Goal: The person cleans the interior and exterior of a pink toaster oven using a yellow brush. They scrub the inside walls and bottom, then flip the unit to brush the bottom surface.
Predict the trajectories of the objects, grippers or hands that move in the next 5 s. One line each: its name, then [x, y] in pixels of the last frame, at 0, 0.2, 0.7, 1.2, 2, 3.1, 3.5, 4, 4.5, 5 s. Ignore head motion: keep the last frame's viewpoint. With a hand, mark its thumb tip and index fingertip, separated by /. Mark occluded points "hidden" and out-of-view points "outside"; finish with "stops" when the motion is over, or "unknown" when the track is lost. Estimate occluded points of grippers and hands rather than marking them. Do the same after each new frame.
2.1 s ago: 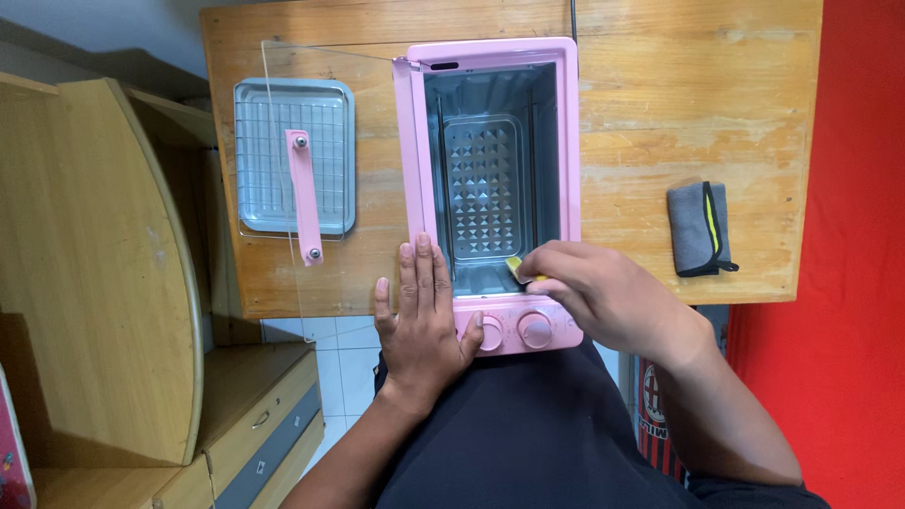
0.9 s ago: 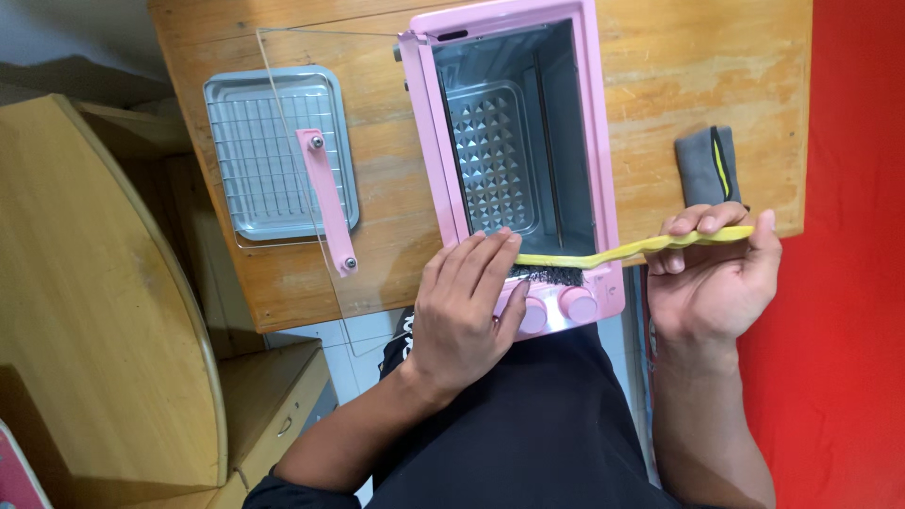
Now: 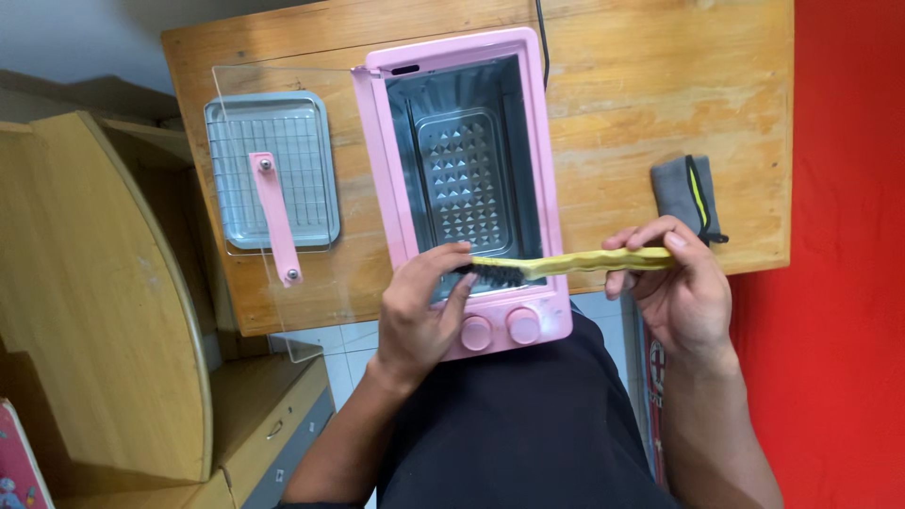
pink toaster oven: [470, 192] [470, 192] [470, 192] [470, 192] [470, 192] [488, 207] [485, 208] [483, 202] [475, 200] [472, 201]
yellow brush with black bristles: [566, 263] [567, 255] [563, 219] [538, 217] [534, 221] [559, 230] [587, 217] [620, 201] [630, 194] [610, 191]
left hand: [470, 279]/[465, 258] [473, 270]/[466, 259] [444, 245]/[433, 224] [389, 241]/[382, 223] [318, 275]/[276, 213] [370, 287]/[386, 231] [519, 270]/[536, 212] [552, 250]/[578, 190] [555, 242]/[591, 203] [551, 247]/[592, 212]
right hand: [677, 236]/[640, 242] [641, 230]/[621, 231] [644, 216]/[617, 213] [630, 238]/[605, 215] [573, 265]/[564, 242] [585, 279]/[579, 265] [608, 269]/[595, 257] [630, 258]/[622, 244] [632, 244]/[643, 228] [616, 231]/[627, 214]

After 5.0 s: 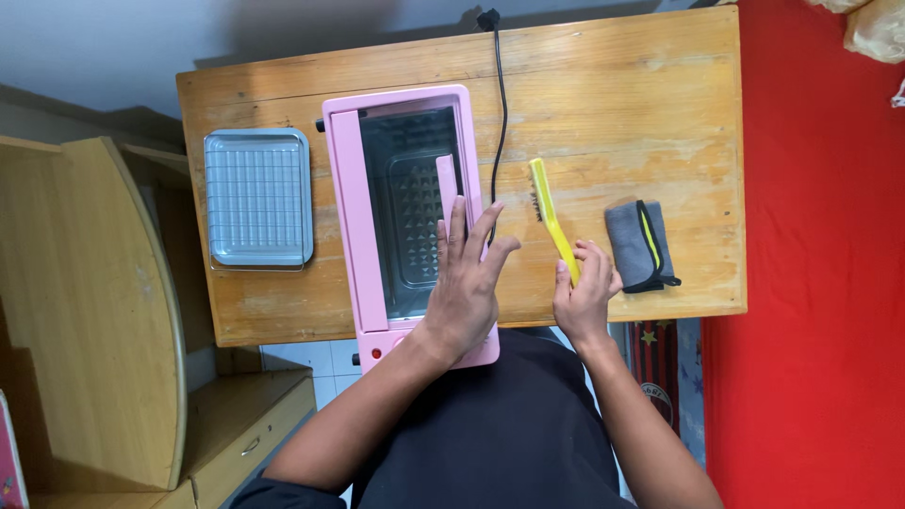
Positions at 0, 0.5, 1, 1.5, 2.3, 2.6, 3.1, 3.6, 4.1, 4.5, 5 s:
pink toaster oven: [412, 229] [417, 234] [418, 233] [417, 228] [407, 228] [402, 229] [391, 232] [394, 227] [394, 227] [395, 213] [394, 207]
yellow brush with black bristles: [553, 226] [565, 231] [567, 231] [563, 231] [462, 240] stops
left hand: [477, 275]/[513, 244] [480, 260]/[497, 236] [471, 272]/[481, 228] [479, 279]/[487, 239] [429, 292]/[444, 251] [417, 254]/[434, 223] [452, 185]/[463, 128] [466, 161]/[469, 107] [462, 153]/[453, 107] [443, 128]/[427, 80] [387, 124]/[361, 85]
right hand: [561, 265]/[573, 249] [560, 269]/[570, 255] [563, 269]/[574, 257] [563, 266]/[572, 256] [522, 282]/[529, 262] [464, 329]/[492, 292] [398, 384]/[415, 319] [403, 376]/[414, 318] [416, 369]/[429, 309] [460, 349]/[466, 281] [507, 305]/[505, 235]

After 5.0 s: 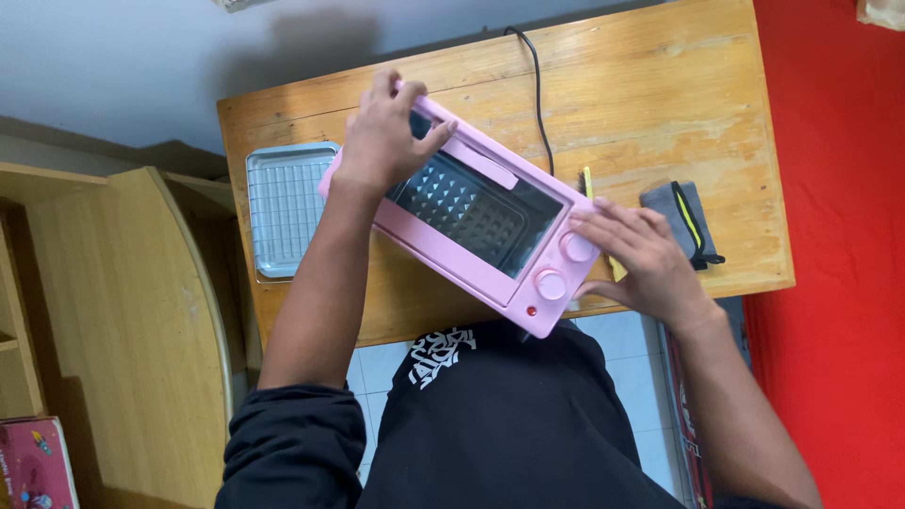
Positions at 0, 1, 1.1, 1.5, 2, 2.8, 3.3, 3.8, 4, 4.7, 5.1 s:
pink toaster oven: [461, 206] [467, 225] [467, 225] [468, 223] [470, 226] [476, 227] [479, 229] [477, 244] [475, 253] stops
left hand: [449, 129]/[420, 95] [335, 214]/[344, 181] [338, 232]/[338, 192] [353, 237]/[332, 182] [370, 246]/[363, 198] [406, 274]/[371, 209] [411, 282]/[371, 217] [411, 281]/[358, 224] [413, 284]/[358, 228] [407, 258]/[364, 217] [405, 236]/[378, 216]
right hand: [577, 296]/[574, 226] [583, 324]/[606, 235] [563, 333]/[610, 241] [535, 342]/[608, 258] [526, 326]/[571, 266] [542, 311]/[570, 289] [568, 287]/[582, 260] [587, 249]/[593, 226] [582, 238]/[586, 215] [573, 189]/[568, 175] [566, 166]/[562, 158]

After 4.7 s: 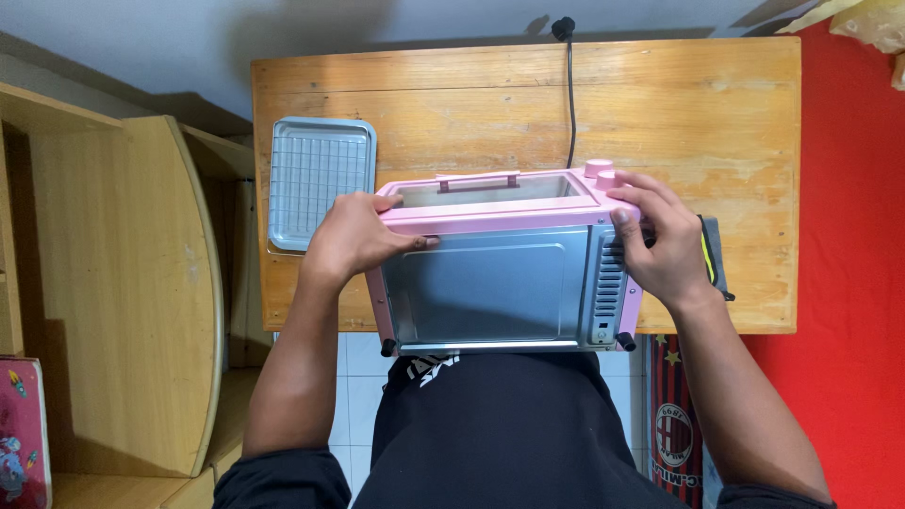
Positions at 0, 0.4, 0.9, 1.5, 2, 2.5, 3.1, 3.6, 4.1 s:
pink toaster oven: [503, 262] [503, 256] [502, 241] [501, 235] [505, 228] [507, 235] stops
yellow brush with black bristles: [624, 195] [624, 195] [624, 195] [624, 195] [624, 195] [624, 195] [624, 195] [624, 195] [681, 250]
left hand: [437, 252]/[395, 203] [436, 229]/[407, 205] [437, 196]/[408, 186] [437, 187]/[407, 176] [445, 210]/[413, 137] [528, 292]/[515, 228] [619, 326]/[609, 267] [634, 316]/[615, 267] [635, 316]/[617, 267]
right hand: [616, 207]/[612, 193] [611, 184]/[605, 175] [601, 154]/[597, 151] [604, 152]/[610, 138] [586, 213]/[631, 153] [611, 277]/[652, 230] [642, 294]/[666, 260] [623, 286]/[641, 257] [642, 276]/[647, 271]

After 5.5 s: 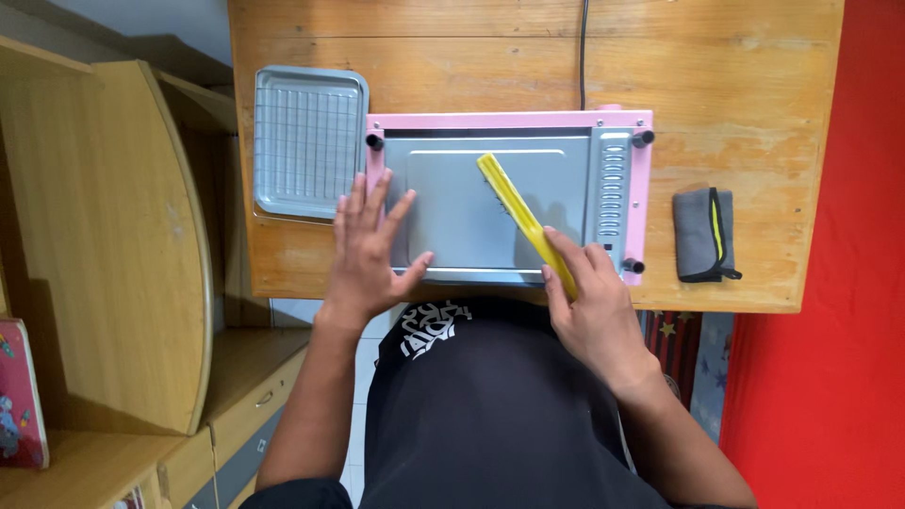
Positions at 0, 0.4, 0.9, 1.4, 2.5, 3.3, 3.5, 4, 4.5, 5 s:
pink toaster oven: [506, 199] [500, 194] [493, 190] stops
yellow brush with black bristles: [532, 229] [530, 203] [516, 203] [473, 215] [446, 211] [438, 205] [463, 185] [458, 158] [467, 142] [454, 140]
left hand: [430, 257]/[409, 194] [424, 258]/[409, 203] [408, 252]/[400, 202] [398, 247]/[390, 201] [377, 240]/[370, 192] [391, 245]/[385, 205] [391, 245]/[386, 206] [396, 244]/[382, 207] [409, 230]/[373, 174] [409, 229]/[393, 200]
right hand: [548, 271]/[550, 229] [521, 245]/[534, 204] [513, 247]/[522, 207] [477, 259]/[478, 217] [453, 255]/[454, 214] [476, 243]/[432, 196] [501, 210]/[459, 176] [499, 182]/[454, 149] [507, 155]/[468, 138] [497, 156]/[452, 134]

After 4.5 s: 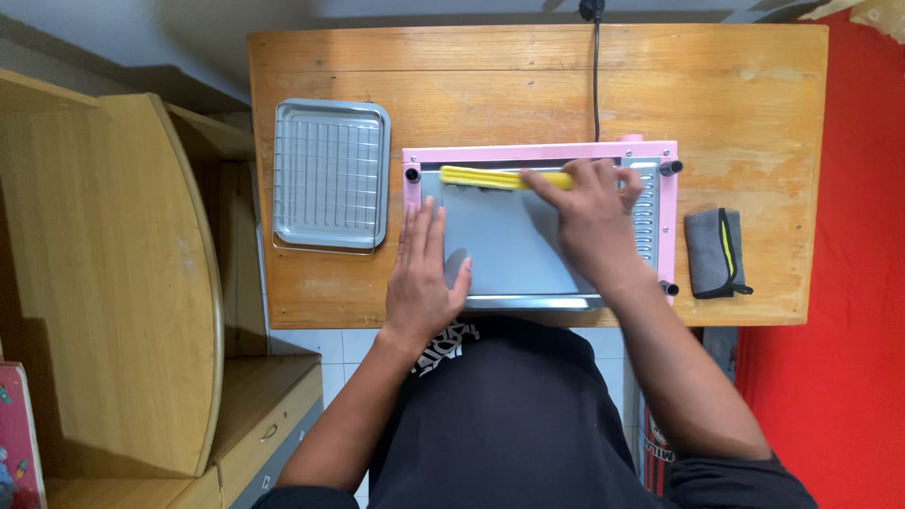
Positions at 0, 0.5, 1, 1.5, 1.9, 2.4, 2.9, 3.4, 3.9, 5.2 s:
yellow brush with black bristles: [515, 180] [502, 176] [490, 177] [497, 206] [507, 210] [503, 240] [509, 246] [506, 286] [523, 287] [570, 284]
left hand: [465, 261]/[434, 209] [464, 260]/[449, 232] [460, 260]/[449, 241] [450, 258]/[439, 234] [452, 272]/[439, 229] [444, 271]/[419, 226] [418, 279]/[413, 223] [424, 277]/[418, 220] [420, 276]/[414, 219] [478, 267]/[467, 222]
right hand: [561, 194]/[524, 178] [551, 194]/[510, 173] [531, 202]/[499, 177] [549, 224]/[504, 203] [557, 228]/[513, 208] [550, 253]/[507, 239] [552, 268]/[515, 246] [544, 296]/[507, 281] [577, 305]/[529, 280] [615, 287]/[575, 277]

